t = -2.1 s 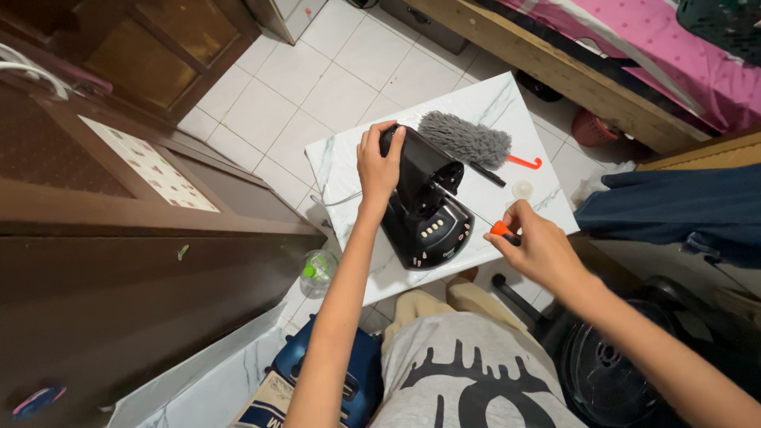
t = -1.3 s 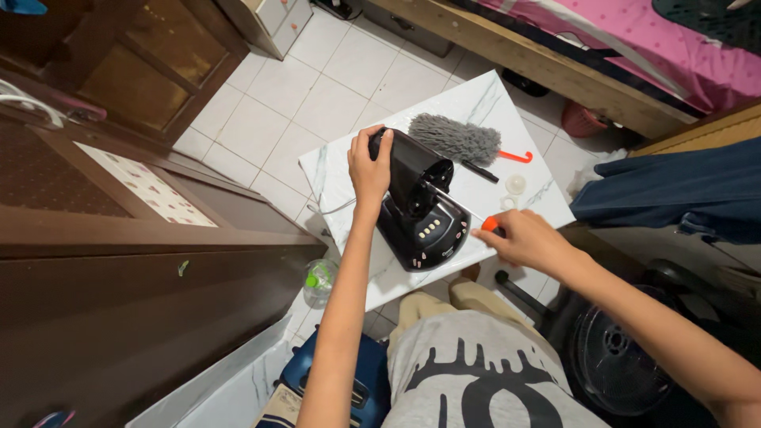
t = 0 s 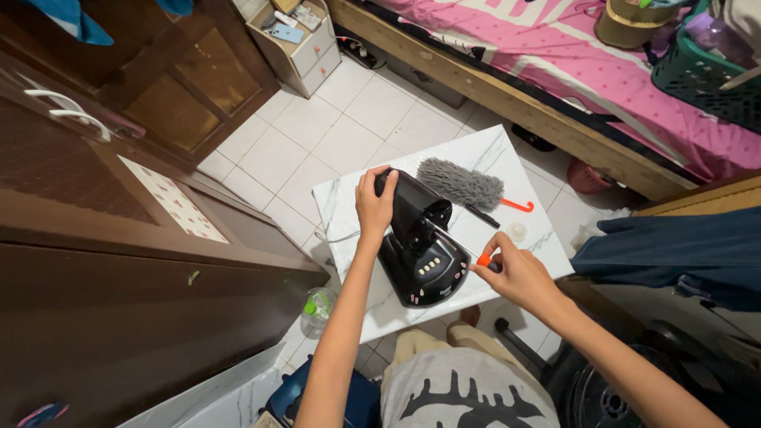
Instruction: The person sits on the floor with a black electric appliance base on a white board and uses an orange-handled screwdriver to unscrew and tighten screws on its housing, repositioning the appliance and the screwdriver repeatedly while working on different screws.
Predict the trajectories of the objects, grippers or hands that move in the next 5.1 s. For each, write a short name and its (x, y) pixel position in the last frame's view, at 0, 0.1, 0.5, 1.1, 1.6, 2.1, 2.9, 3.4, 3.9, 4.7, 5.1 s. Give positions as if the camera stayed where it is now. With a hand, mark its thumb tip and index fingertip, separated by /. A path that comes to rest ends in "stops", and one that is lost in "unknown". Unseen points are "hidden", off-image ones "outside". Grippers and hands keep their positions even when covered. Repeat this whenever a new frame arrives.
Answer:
right hand: (473, 268)/(490, 255) (470, 265)/(492, 269) (475, 267)/(494, 258) (472, 266)/(492, 255) (480, 262)/(496, 259) (479, 254)/(488, 257) (475, 258)/(491, 253) (479, 257)/(484, 256) (473, 265)/(482, 253) (475, 254)/(475, 243) (488, 259)/(486, 236)

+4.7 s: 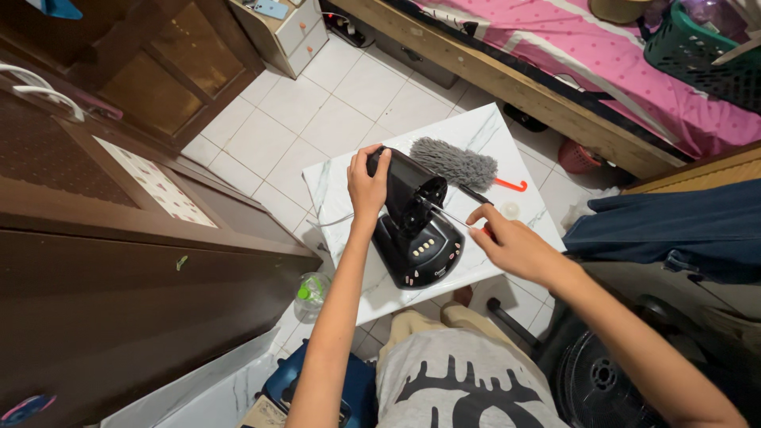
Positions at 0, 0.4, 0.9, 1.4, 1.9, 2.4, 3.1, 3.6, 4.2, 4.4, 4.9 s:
right hand: (471, 233)/(471, 222) (485, 237)/(482, 214) (479, 238)/(487, 260) (488, 240)/(496, 233) (479, 251)/(484, 253) (479, 239)/(479, 255) (476, 253)/(476, 255) (479, 236)/(472, 258) (480, 238)/(479, 250) (479, 242)/(493, 234) (473, 242)/(478, 240)

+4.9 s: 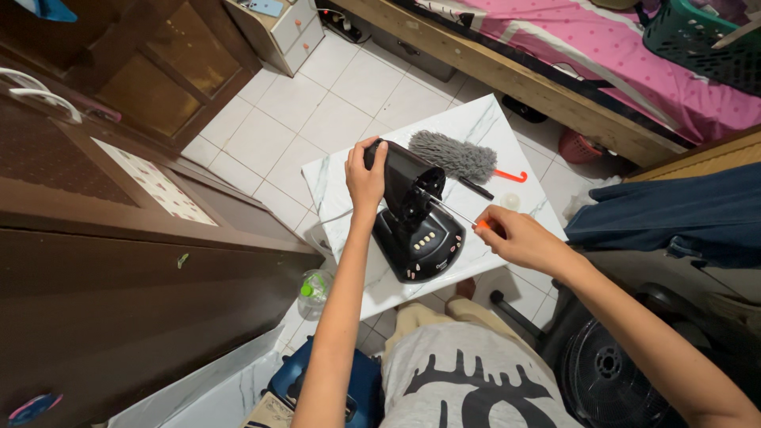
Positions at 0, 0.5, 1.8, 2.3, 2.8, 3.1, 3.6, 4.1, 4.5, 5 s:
orange-handled screwdriver: (480, 226) (480, 229) (480, 221) (480, 224) (487, 220) (491, 219) (474, 212) (482, 228) stops
left hand: (383, 145)/(377, 139) (417, 199)/(421, 189) stops
right hand: (473, 233)/(478, 231) (472, 238)/(482, 221) (481, 233)/(488, 218) (484, 235)/(488, 230) (485, 231)/(491, 220) (493, 228)/(497, 226) (483, 212)/(470, 218) (487, 236)/(486, 232) (486, 236)/(486, 231) (489, 230)/(487, 243)

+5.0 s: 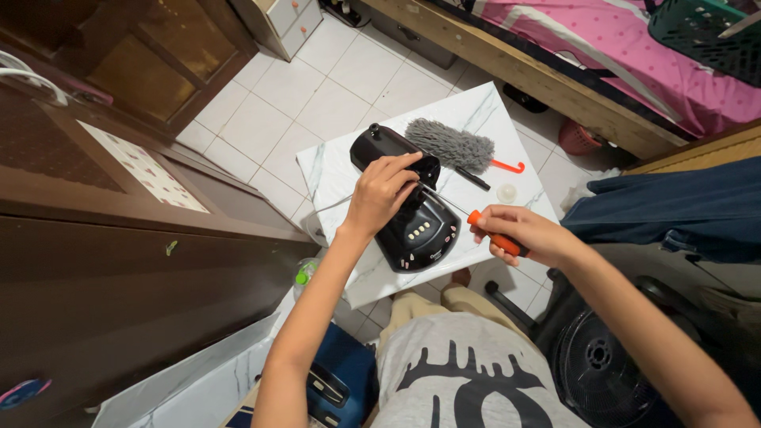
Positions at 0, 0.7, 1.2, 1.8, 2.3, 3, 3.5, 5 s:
left hand: (413, 185)/(410, 179) (412, 183)/(411, 178) (414, 185)/(411, 179) (412, 186)/(410, 172) (411, 185)/(409, 174) (413, 186)/(412, 178) (416, 184)/(413, 179) (413, 185)/(419, 159)
right hand: (483, 221)/(480, 234) (473, 219)/(474, 232) (474, 214)/(474, 235) (471, 217)/(479, 229) (465, 228)/(481, 217) (466, 228)/(481, 223) (463, 233)/(479, 212) (475, 221)/(464, 240)

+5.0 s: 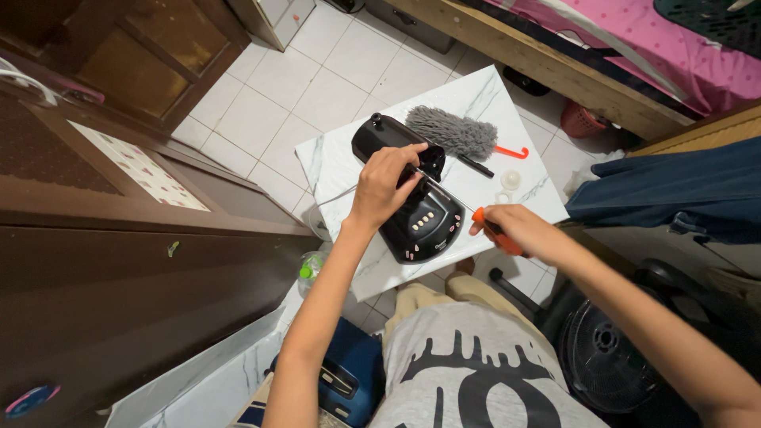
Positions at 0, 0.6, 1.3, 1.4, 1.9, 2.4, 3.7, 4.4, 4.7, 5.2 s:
orange-handled screwdriver: (479, 215) (483, 209) (480, 212) (483, 211) (478, 218) (480, 211) (493, 184) (546, 211) (517, 193) (523, 209)
left hand: (417, 176)/(423, 149) (416, 176)/(412, 167) (419, 176)/(415, 168) (419, 176)/(415, 169) (419, 174)/(416, 171) (415, 174)/(414, 165) (445, 185)/(448, 176) (521, 220)/(520, 197) (496, 199)/(486, 189) (464, 179)/(463, 176)
right hand: (482, 210)/(470, 230) (484, 220)/(496, 209) (479, 222)/(493, 210) (475, 221)/(491, 215) (475, 229)/(489, 216) (477, 219)/(490, 214) (469, 195)/(465, 190) (524, 222)/(525, 218) (502, 202)/(498, 199) (508, 212)/(503, 216)

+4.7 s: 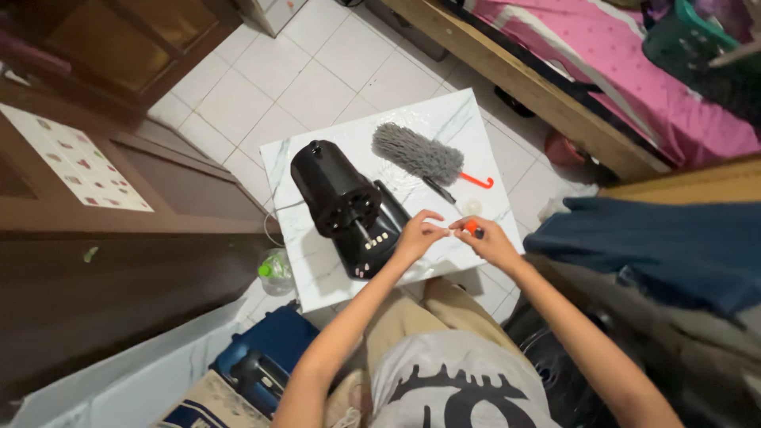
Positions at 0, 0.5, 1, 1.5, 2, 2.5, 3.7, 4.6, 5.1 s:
orange-handled screwdriver: (471, 226) (480, 239) (483, 239) (427, 206) (416, 186) (399, 190) (386, 181) (433, 232) (426, 240)
left hand: (451, 228)/(444, 216) (428, 200)/(427, 197) (427, 216)/(423, 202) (334, 259)/(320, 247) (347, 231)/(331, 223) (345, 226)/(328, 224) (339, 211)/(316, 186) (359, 217)/(314, 190) (359, 218)/(315, 190)
right hand: (455, 233)/(453, 229) (465, 240)/(461, 243) (472, 243)/(468, 246) (418, 209)/(406, 207) (398, 196)/(394, 182) (386, 196)/(392, 182) (378, 183)/(388, 168) (434, 241)/(427, 228) (425, 249)/(420, 235)

